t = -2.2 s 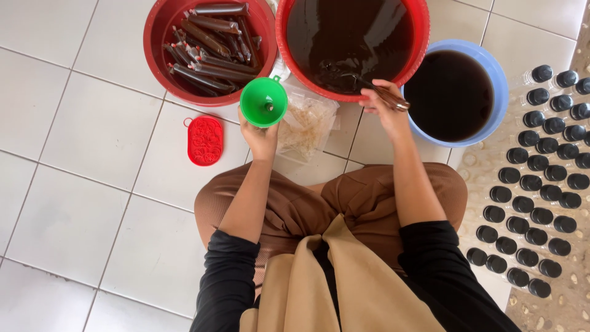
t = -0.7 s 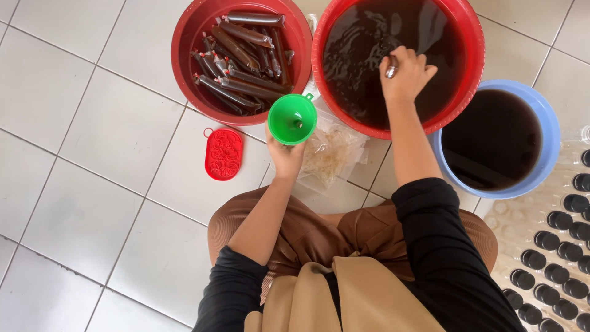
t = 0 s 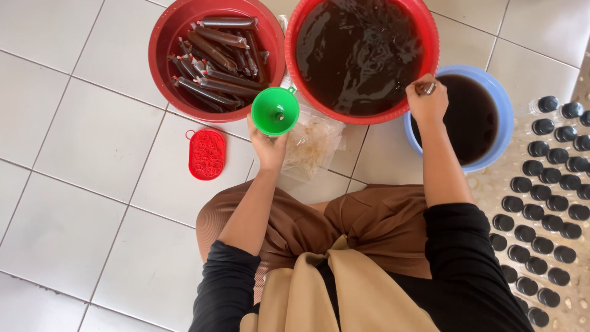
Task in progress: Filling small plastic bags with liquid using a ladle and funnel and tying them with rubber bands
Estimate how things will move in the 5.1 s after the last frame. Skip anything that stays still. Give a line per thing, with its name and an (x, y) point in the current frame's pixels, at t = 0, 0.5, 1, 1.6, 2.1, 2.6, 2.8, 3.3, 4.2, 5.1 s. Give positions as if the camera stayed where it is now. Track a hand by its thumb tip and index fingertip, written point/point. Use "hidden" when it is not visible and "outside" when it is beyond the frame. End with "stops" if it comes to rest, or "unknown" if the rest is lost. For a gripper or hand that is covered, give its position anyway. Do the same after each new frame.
metal ladle with brown handle: (422, 89) (388, 111) (345, 103) (348, 98) (385, 67) (392, 99) (381, 114) (344, 131) (338, 80) (419, 80)
left hand: (289, 119)/(280, 116) (289, 121)/(281, 119) (287, 120)/(278, 118) (285, 117)/(276, 114) (285, 120)/(268, 110) (283, 118)/(276, 118) (284, 121)/(276, 123) (282, 122)/(275, 127) (284, 116)/(276, 117) (286, 118)/(279, 121)
right hand: (413, 86)/(413, 87) (376, 109)/(376, 106) (342, 100)/(347, 106) (344, 93)/(348, 90) (380, 62)/(384, 61) (392, 97)/(397, 93) (380, 117)/(386, 108) (337, 132)/(346, 127) (336, 76)/(339, 71) (407, 83)/(409, 82)

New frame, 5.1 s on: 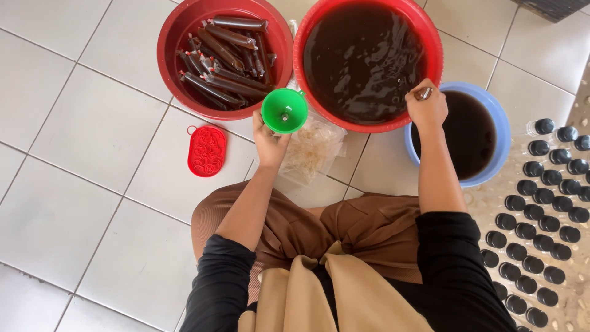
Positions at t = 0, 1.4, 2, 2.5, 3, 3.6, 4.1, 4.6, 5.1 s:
metal ladle with brown handle: (421, 93) (341, 76) (375, 107) (403, 127) (406, 98) (399, 104) (398, 112) (400, 110) (381, 118)
right hand: (410, 95)/(412, 94) (347, 77)/(348, 65) (376, 110)/(383, 100) (392, 122)/(392, 119) (405, 116)/(405, 113) (401, 118)/(406, 113) (413, 117)/(415, 114) (419, 113)/(421, 110) (409, 120)/(408, 115)

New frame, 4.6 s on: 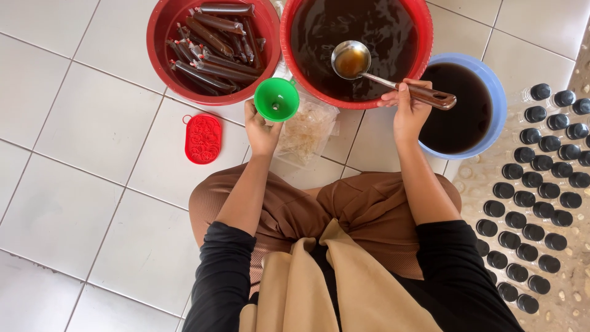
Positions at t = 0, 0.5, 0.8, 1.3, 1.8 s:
metal ladle with brown handle: (387, 83) (365, 89) (339, 108) (322, 123) (314, 132)
left hand: (280, 108)/(275, 109) (281, 109)/(275, 109) (278, 109)/(274, 112) (275, 112)/(273, 115) (278, 113)/(269, 125)
right hand: (406, 84)/(408, 81) (392, 88)/(392, 83) (361, 116)/(362, 106) (334, 149)/(338, 140) (325, 168)/(323, 164)

